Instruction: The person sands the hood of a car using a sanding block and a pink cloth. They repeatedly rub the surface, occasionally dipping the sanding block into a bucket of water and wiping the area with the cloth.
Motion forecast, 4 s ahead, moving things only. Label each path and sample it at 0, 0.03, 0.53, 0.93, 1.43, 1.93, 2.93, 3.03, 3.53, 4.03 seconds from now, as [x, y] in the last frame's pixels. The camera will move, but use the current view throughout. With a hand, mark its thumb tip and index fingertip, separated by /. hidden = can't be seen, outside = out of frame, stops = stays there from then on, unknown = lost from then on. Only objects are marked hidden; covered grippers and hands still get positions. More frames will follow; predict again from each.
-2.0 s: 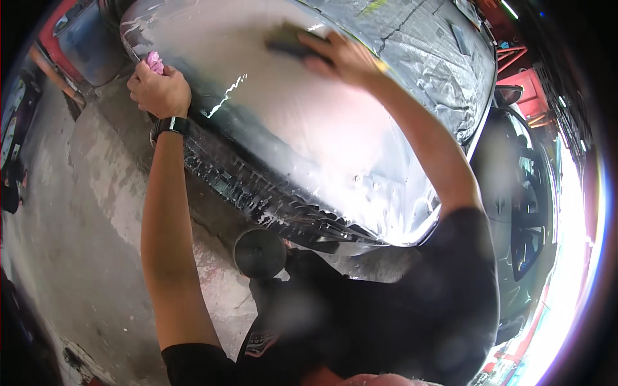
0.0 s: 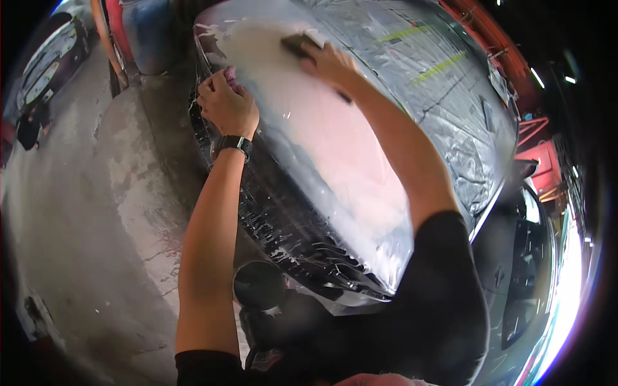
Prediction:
long sanding block with sandpaper: [321, 64] [316, 73] [340, 54] [325, 94] [293, 87] [312, 112] [339, 108] [355, 150] [363, 140] [347, 88]
pink cloth: [230, 77] [225, 77] [233, 78] [222, 79] [216, 78] [215, 79] [212, 81] [215, 81] [227, 79] [223, 80]
left hand: [239, 88]/[226, 72] [233, 89]/[220, 73] [241, 87]/[229, 71] [230, 89]/[217, 75] [225, 88]/[211, 74] [222, 90]/[208, 77] [220, 89]/[205, 77] [222, 90]/[206, 77] [233, 91]/[219, 76] [223, 86]/[205, 78]
right hand: [307, 68]/[307, 50] [302, 78]/[300, 59] [321, 56]/[323, 40] [311, 102]/[306, 78] [274, 96]/[269, 72] [298, 123]/[288, 95] [326, 119]/[321, 92] [345, 169]/[339, 137] [360, 155]/[354, 128] [337, 95]/[331, 72]

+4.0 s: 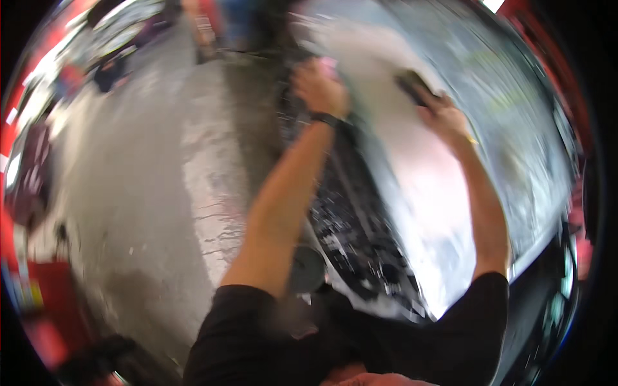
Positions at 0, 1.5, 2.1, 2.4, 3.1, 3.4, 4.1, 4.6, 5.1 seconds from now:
long sanding block with sandpaper: [433, 104] [405, 87] [427, 92] [430, 148] [447, 209] [435, 80] [413, 84] [431, 78] [465, 270]
pink cloth: [327, 68] [326, 66] [356, 65] [344, 63] [347, 63] [356, 62] [346, 62] [345, 60] [327, 70]
left hand: [327, 73]/[312, 62] [333, 77]/[321, 62] [355, 73]/[355, 56] [350, 70]/[342, 57] [357, 67]/[343, 51] [364, 64]/[353, 50] [356, 64]/[345, 50] [359, 65]/[349, 51] [379, 80]/[362, 55]
right hand: [423, 109]/[422, 86] [388, 90]/[390, 69] [414, 95]/[415, 74] [418, 163]/[417, 135] [432, 216]/[437, 189] [417, 75]/[419, 60] [398, 86]/[399, 66] [419, 80]/[421, 62] [455, 281]/[467, 260]

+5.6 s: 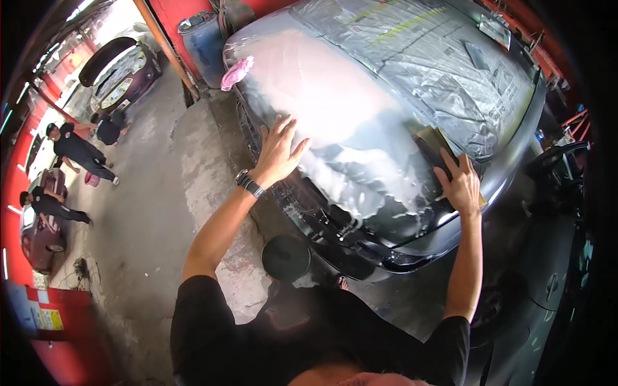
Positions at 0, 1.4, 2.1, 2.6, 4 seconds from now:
left hand: [307, 142]/[294, 118] [279, 44]/[259, 41] [352, 101]/[320, 83] [392, 163]/[369, 129] [331, 73]/[301, 63]
right hand: [439, 170]/[445, 149] [439, 185]/[452, 165] [427, 166]/[437, 146] [427, 165]/[438, 145] [434, 168]/[444, 148]

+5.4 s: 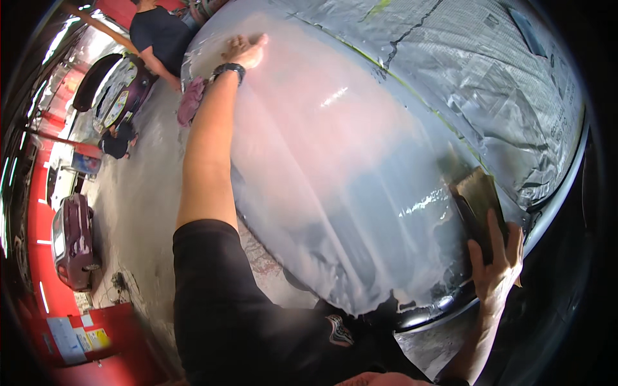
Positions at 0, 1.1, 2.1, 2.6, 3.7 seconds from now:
left hand: [264, 35]/[237, 35] [350, 119]/[301, 94] [308, 69]/[270, 54] [253, 62]/[221, 63] [297, 46]/[263, 34]
right hand: [475, 248]/[494, 211] [466, 227]/[487, 199] [470, 237]/[492, 207] [475, 233]/[493, 205] [478, 239]/[496, 208]

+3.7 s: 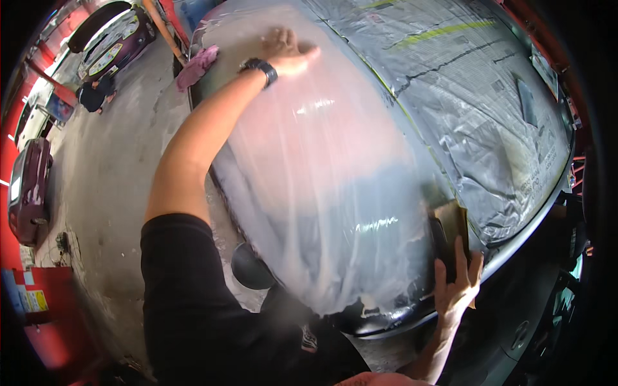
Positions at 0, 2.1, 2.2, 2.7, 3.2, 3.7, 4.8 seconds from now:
left hand: [316, 50]/[287, 28] [343, 122]/[306, 82] [317, 70]/[284, 47] [271, 37]/[254, 28] [339, 144]/[309, 96] [313, 77]/[288, 47] [344, 118]/[309, 81]

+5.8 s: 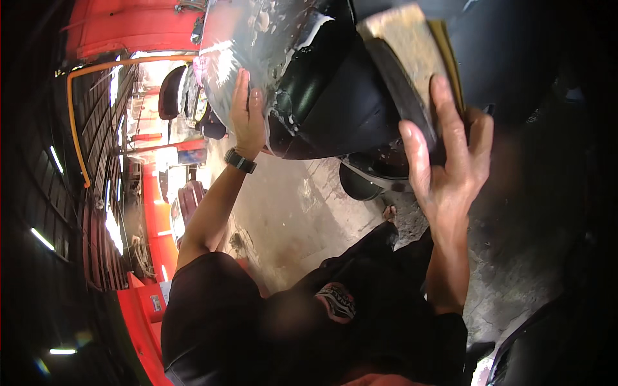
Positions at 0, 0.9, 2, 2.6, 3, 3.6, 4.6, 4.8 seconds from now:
long sanding block with sandpaper: [425, 96] [309, 24] [315, 13] [329, 9] [321, 9] [314, 12] [299, 38] [432, 132]
pink cloth: [205, 68] [211, 60] [242, 63] [221, 26] [263, 15] [219, 34] [262, 118] [271, 155]
left hand: [256, 92]/[248, 71] [217, 59]/[199, 60] [253, 67]/[252, 45] [215, 25]/[219, 20] [273, 19]/[278, 4] [213, 34]/[214, 30] [270, 120]/[274, 109] [262, 156]/[267, 148]
right hand: [398, 125]/[435, 78] [313, 29]/outside [329, 24]/outside [345, 34]/outside [336, 29]/outside [329, 27]/outside [295, 48]/[277, 13] [422, 158]/[439, 121]

